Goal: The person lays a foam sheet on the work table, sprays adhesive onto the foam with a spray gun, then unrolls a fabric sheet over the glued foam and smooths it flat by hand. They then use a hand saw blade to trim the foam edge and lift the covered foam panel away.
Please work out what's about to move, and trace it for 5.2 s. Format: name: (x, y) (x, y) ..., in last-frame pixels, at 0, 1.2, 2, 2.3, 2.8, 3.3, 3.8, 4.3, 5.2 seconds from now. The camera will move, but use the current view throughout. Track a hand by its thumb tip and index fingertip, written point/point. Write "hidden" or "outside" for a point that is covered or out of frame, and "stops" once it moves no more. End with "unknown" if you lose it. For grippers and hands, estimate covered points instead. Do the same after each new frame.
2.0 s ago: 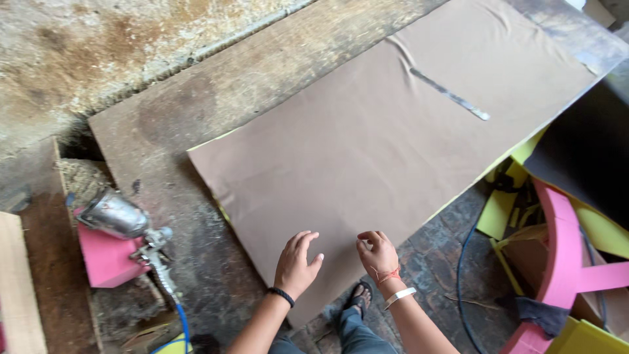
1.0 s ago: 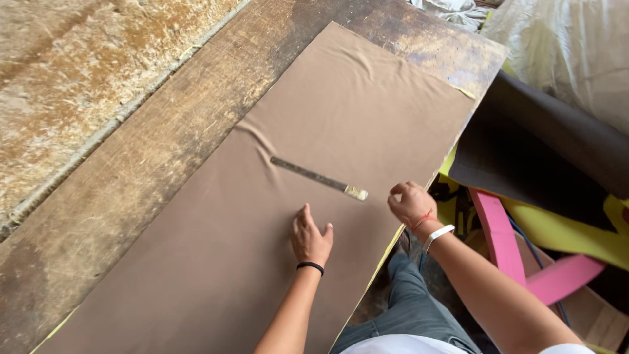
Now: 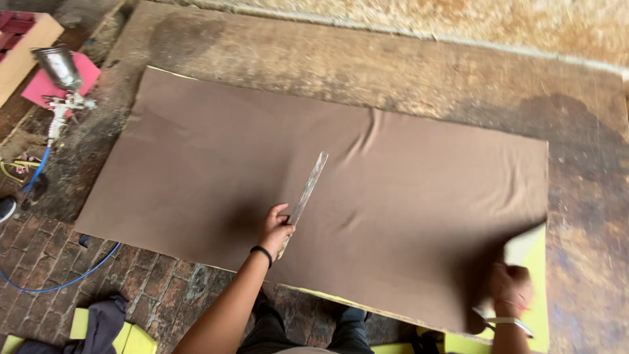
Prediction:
brown fabric sheet: (314, 202) (209, 169) (198, 172) stops
metal spray gun: (65, 90) (65, 90) (88, 95) (85, 112) (223, 112) (377, 166) (487, 180) outside outside
blue air hose: (49, 289) (49, 289) (49, 289) (49, 289) (145, 235) (187, 236) (210, 231) (282, 225) (279, 262)
left hand: (295, 227)/(288, 202) (61, 164)/(55, 163) (102, 130)/(105, 141) (95, 163)/(98, 162) (146, 240)/(157, 237) (213, 252)/(210, 247) (224, 237)/(214, 241) (290, 230)/(279, 234) (283, 277)/(277, 267)
right hand: (488, 252)/(498, 259) (167, 151)/(169, 152) (123, 150)/(130, 149) (86, 157)/(113, 143) (213, 142)/(230, 126) (354, 180)/(358, 179) (449, 190)/(456, 189) (565, 247)/(574, 252) outside

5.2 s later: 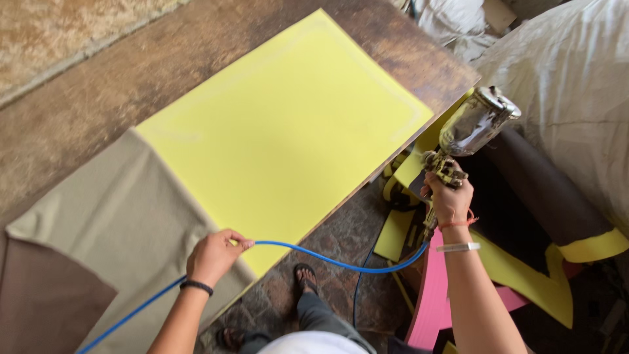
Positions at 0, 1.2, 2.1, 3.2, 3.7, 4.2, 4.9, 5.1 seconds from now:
metal spray gun: (458, 149) (329, 183) (388, 134) (313, 183) (248, 166) (9, 286) outside outside
blue air hose: (241, 243) (199, 275) (224, 246) (195, 319) outside outside outside outside
left hand: (252, 242)/(242, 244) (222, 263)/(212, 265) (242, 239)/(233, 241) (215, 307)/(203, 308) (148, 353)/outside outside outside outside
right hand: (428, 171)/(433, 159) (333, 213)/(336, 188) (373, 165)/(377, 146) (322, 214)/(318, 197) (257, 201)/(259, 176) (54, 324)/(40, 287) outside outside

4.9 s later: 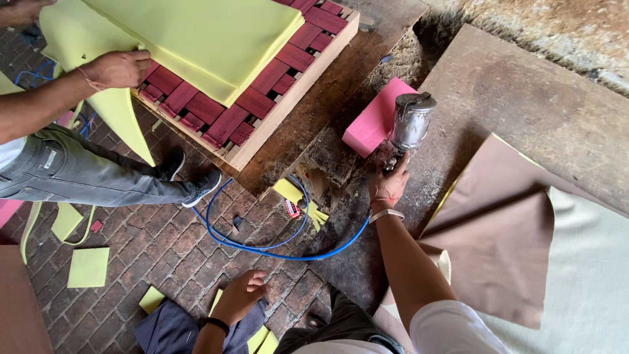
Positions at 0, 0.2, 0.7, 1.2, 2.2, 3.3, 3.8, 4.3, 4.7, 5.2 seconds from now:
brown fabric sheet: (526, 256) (526, 256) (526, 256) (526, 256) (544, 318) outside outside outside outside outside
metal spray gun: (406, 138) (402, 140) (410, 145) (413, 149) (397, 158) (397, 158) (397, 158) hidden hidden hidden
blue air hose: (285, 258) (282, 255) (279, 255) (365, 261) stops
left hand: (268, 289)/(265, 275) (275, 271)/(274, 257) (298, 243)/(300, 230) (304, 245)/(308, 232) (444, 292)/(449, 291) (628, 289)/(628, 299) outside outside outside outside
right hand: (379, 159)/(412, 148) (375, 166)/(410, 154) (377, 180)/(415, 172) (374, 216)/(412, 220) (384, 293)/(396, 294) unknown

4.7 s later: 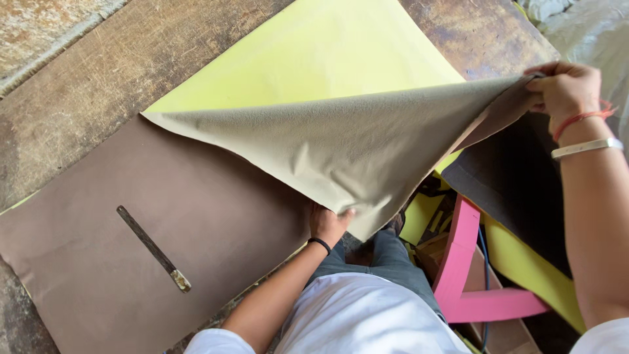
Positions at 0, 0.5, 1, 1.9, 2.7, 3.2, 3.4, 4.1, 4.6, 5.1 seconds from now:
brown fabric sheet: (255, 182) (264, 159) (278, 152) (246, 147) (262, 143) (246, 131) (241, 134) (241, 151) (253, 130) (260, 129)
left hand: (354, 207)/(345, 193) (311, 80)/(299, 70) (324, 88)/(306, 74) (336, 33)/(321, 14) (345, 58)/(333, 54) (329, 137)/(316, 114) (306, 103)/(290, 80) (234, 75)/(208, 58) (337, 59)/(330, 31) (328, 23)/outside
right hand: (524, 76)/(521, 66) (461, 87)/(470, 84) (449, 89)/(457, 87) (301, 161)/(300, 134) (381, 94)/(396, 50) outside outside outside outside outside

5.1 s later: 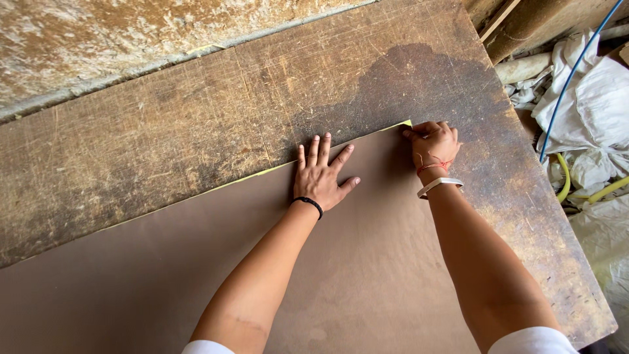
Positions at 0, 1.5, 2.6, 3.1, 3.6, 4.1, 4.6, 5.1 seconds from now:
brown fabric sheet: (236, 280) (209, 287) stops
left hand: (357, 179)/(351, 144) (343, 166)/(334, 134) outside/(294, 336) (200, 289)/(175, 263) (176, 214)/(162, 188) (172, 214)/(158, 189) (227, 226)/(197, 204) (380, 260)/(363, 222)
right hand: (404, 130)/(414, 127) (409, 290)/(452, 267) (368, 312)/(374, 279) (203, 286)/(203, 243) (175, 211)/(172, 181) (277, 186)/(290, 149) (372, 131)/(406, 101) (398, 217)/(435, 191)

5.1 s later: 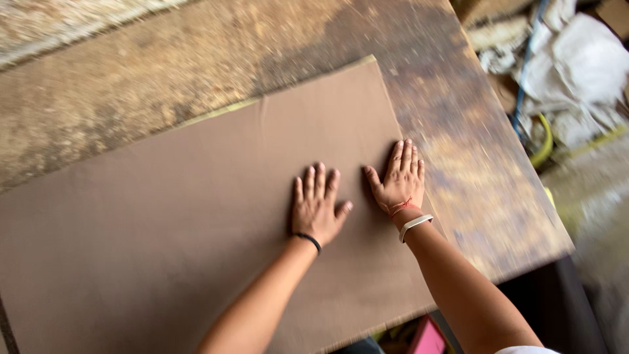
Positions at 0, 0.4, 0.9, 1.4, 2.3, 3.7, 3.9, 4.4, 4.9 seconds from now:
left hand: (350, 205)/(333, 170) (328, 310)/(320, 270) (288, 252)/(282, 221) (278, 155)/(269, 125) (277, 129)/(259, 99) (161, 338)/(129, 320) (137, 342)/(113, 326) outside outside
right hand: (368, 165)/(404, 140) (392, 265)/(430, 246) (293, 252)/(293, 222) (281, 152)/(277, 126) (343, 112)/(377, 88) (171, 326)/(161, 288) (137, 322)/(123, 285) (60, 311)/(49, 268) outside

